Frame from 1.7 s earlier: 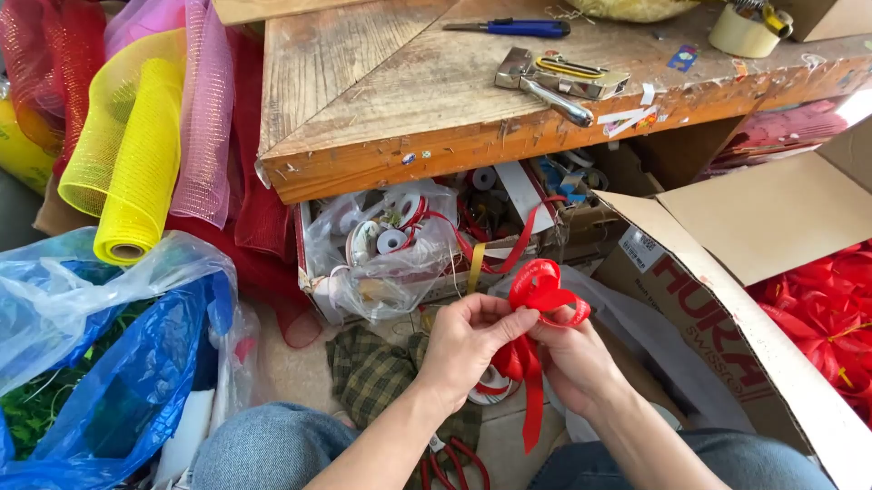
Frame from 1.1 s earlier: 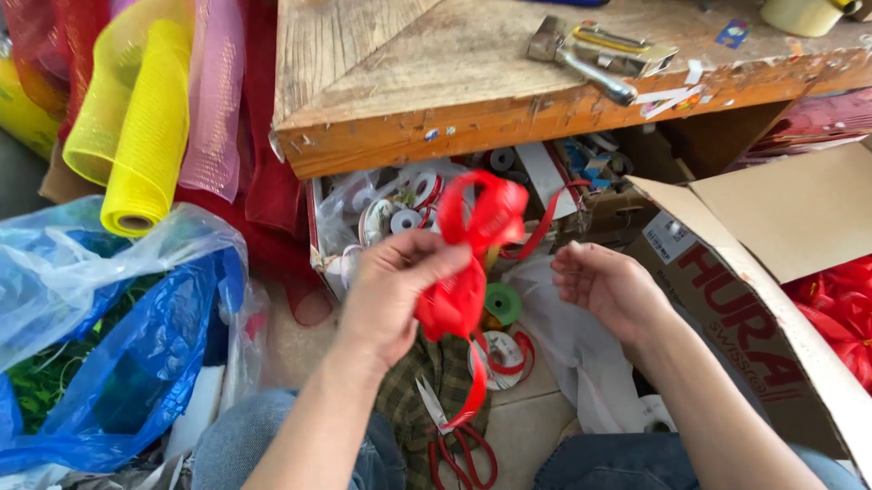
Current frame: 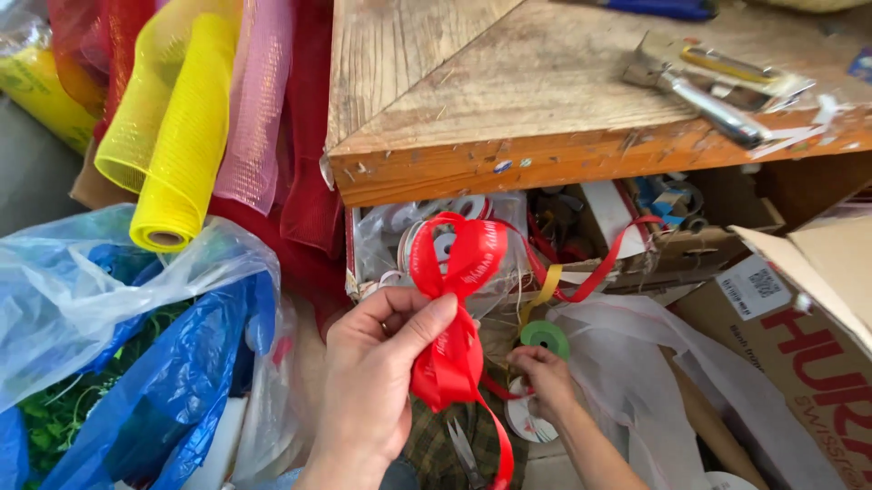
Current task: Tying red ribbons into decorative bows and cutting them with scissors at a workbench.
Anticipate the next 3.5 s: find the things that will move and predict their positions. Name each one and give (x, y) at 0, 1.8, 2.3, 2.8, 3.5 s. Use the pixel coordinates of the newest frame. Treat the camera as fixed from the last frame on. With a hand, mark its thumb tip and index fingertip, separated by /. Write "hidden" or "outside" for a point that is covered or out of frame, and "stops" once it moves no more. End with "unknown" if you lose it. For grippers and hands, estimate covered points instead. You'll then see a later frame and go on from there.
red ribbon bow: (451, 302) (369, 245) (438, 276) (406, 258) (581, 361)
red-handled scissors: (467, 460) hidden (561, 351) (537, 89) (541, 77)
left hand: (450, 304)/(443, 304) (354, 249)/(362, 245) (423, 284)/(410, 285) (397, 260)/(387, 263) (582, 371)/(566, 363)

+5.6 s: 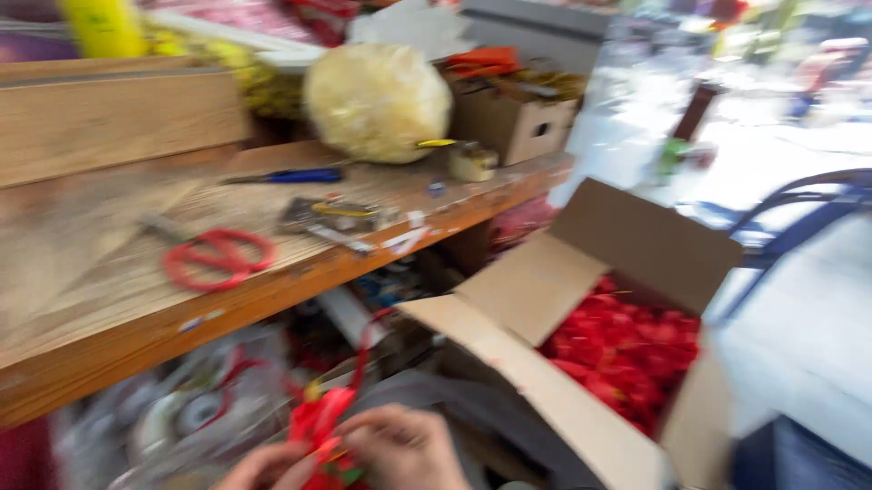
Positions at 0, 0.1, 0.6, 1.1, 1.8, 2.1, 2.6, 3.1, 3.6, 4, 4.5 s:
red ribbon bow: (322, 433) (320, 448) (304, 462) (304, 465) (322, 475) (325, 487) (333, 445) (310, 460) (333, 474) (319, 471) (329, 475)
gold twist tie: hidden hidden (316, 465) (330, 449) (351, 427) (352, 426) (379, 390) (325, 460) (337, 475) (349, 489) (336, 468)
left hand: (316, 460)/(311, 452) (313, 456)/(314, 445) (296, 460)/(298, 445) (293, 457)/(293, 445) (320, 478)/(326, 447) (324, 480)/(330, 449) outside (311, 472)/(290, 476) (331, 485)/outside (316, 479)/outside (328, 485)/outside
right hand: (343, 440)/(342, 437) (364, 426)/(355, 423) (341, 468)/(329, 467) (326, 483)/(316, 472) (343, 467)/(336, 472) (346, 467)/(335, 472) (365, 426)/(361, 435) (352, 431)/(377, 385) (349, 463)/(349, 465) (345, 474)/(338, 448) (363, 452)/(359, 460)

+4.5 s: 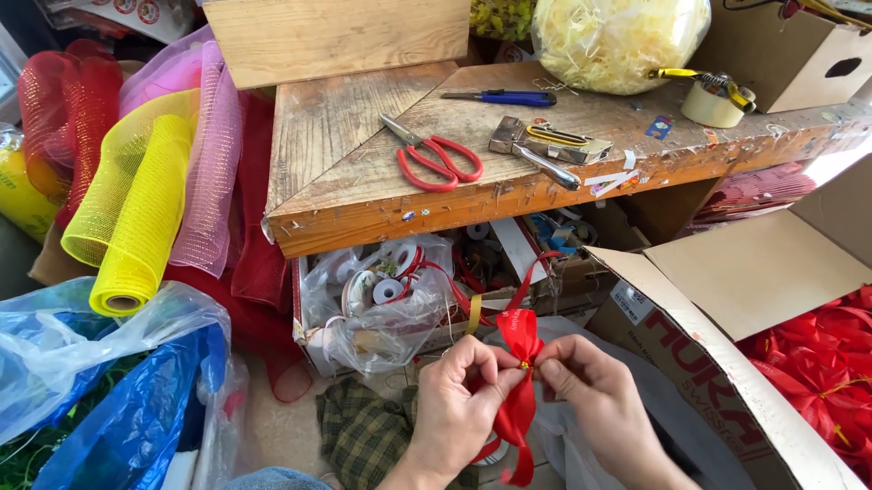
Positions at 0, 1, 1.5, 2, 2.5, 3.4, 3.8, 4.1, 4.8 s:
red ribbon bow: (518, 367) (518, 368) (532, 393) (524, 365) (513, 356) (480, 342) (501, 350) (503, 347) (526, 380)
gold twist tie: (525, 365) (532, 365) (551, 396) (551, 348) (539, 321) (500, 324) (526, 331) (524, 331) hidden
left hand: (522, 374)/(489, 385) (519, 369)/(478, 393) (527, 404)/(501, 402) (505, 378)/(488, 382) (511, 385)/(505, 391) (466, 360)/(458, 366) (487, 355)/(475, 356) (502, 362)/(487, 363) (513, 359)/(504, 371)
right hand: (546, 363)/(540, 368) (551, 361)/(537, 369) (549, 365)/(551, 356) (560, 349)/(577, 293) (530, 370)/(529, 376) (768, 392)/(760, 405) (745, 363)/(754, 366) (509, 371)/(505, 360) (562, 356)/(555, 357)

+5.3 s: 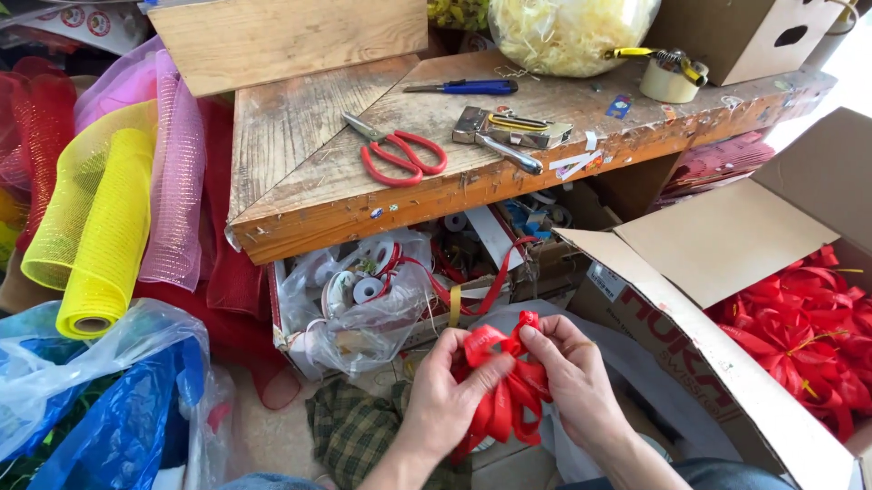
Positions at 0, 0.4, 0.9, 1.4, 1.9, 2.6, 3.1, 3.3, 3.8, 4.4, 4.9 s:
red ribbon bow: (501, 374) (489, 363) (493, 367) (505, 369) (504, 368) (500, 363) (508, 382) (501, 372) (498, 378) (575, 325) (411, 408)
left hand: (508, 358)/(491, 358) (491, 361)/(476, 350) (491, 365)/(485, 354) (500, 367)/(491, 366) (503, 365)/(495, 352) (496, 353)/(475, 355) (492, 378)/(470, 373) (508, 376)/(484, 343) (508, 391)/(490, 368) (460, 409)/(464, 370) (427, 361)/(439, 343)
right hand: (528, 328)/(522, 334) (511, 374)/(506, 366) (531, 346)/(514, 350) (522, 373)/(502, 342) (511, 370)/(513, 343) (514, 356)/(507, 342) (516, 353)/(514, 349) (513, 350)/(513, 350) (505, 367)/(504, 367) (596, 310)/(590, 301) (580, 318)/(571, 305)

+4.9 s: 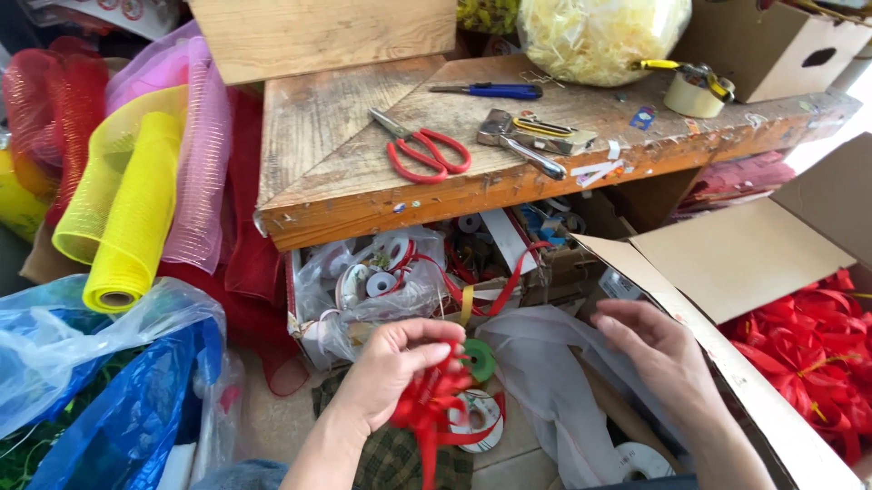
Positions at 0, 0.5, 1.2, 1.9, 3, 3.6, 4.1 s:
red ribbon bow: (431, 397) (393, 290) (369, 284) (423, 291) (415, 296) (391, 299) (404, 294)
red-handled scissors: (422, 148) (422, 148) (430, 151) (502, 382) (501, 387) (491, 383) (489, 375)
left hand: (448, 352)/(461, 336) (374, 317)/(367, 264) (377, 317)/(372, 266) (440, 346)/(436, 267) (444, 339)/(430, 262) (439, 327)/(411, 248) (452, 332)/(426, 259)
right hand: (603, 320)/(593, 307) (552, 185)/(559, 204) (433, 171)/(439, 177) (507, 406)/(480, 387) (513, 393)/(482, 385) (507, 384)/(455, 422) (509, 371)/(475, 403)

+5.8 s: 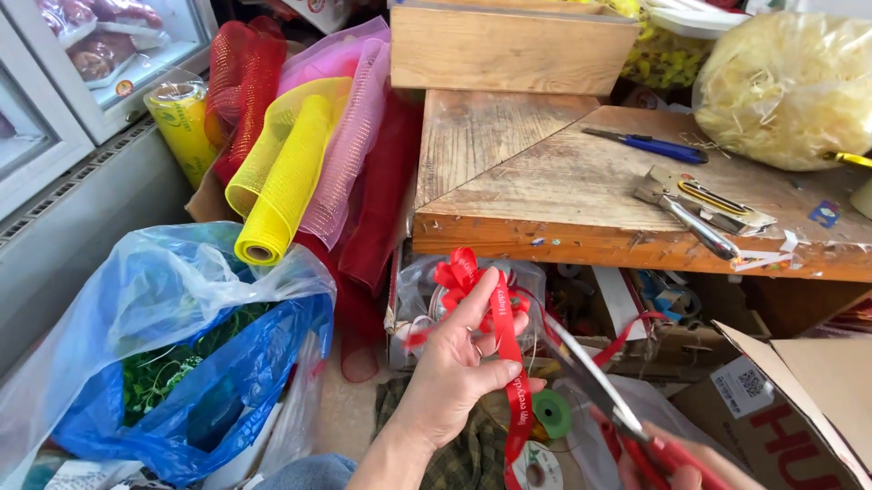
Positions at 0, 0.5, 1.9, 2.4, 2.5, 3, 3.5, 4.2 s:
red ribbon bow: (470, 289) (524, 318) (532, 332) (525, 327) (529, 329) (495, 315) (525, 323) outside
red-handled scissors: hidden (609, 444) (605, 444) (594, 431) (595, 431) (609, 255) (574, 205) (574, 205)
red printed ribbon length: hidden hidden hidden hidden (545, 438) (525, 395) (529, 395) (594, 461)
left hand: (523, 368)/(498, 272) (551, 387)/(533, 289) (550, 396)/(536, 302) (543, 396)/(536, 303) (545, 398)/(539, 304) (531, 392)/(518, 302) (542, 393)/(538, 308) (607, 429)/(613, 357)

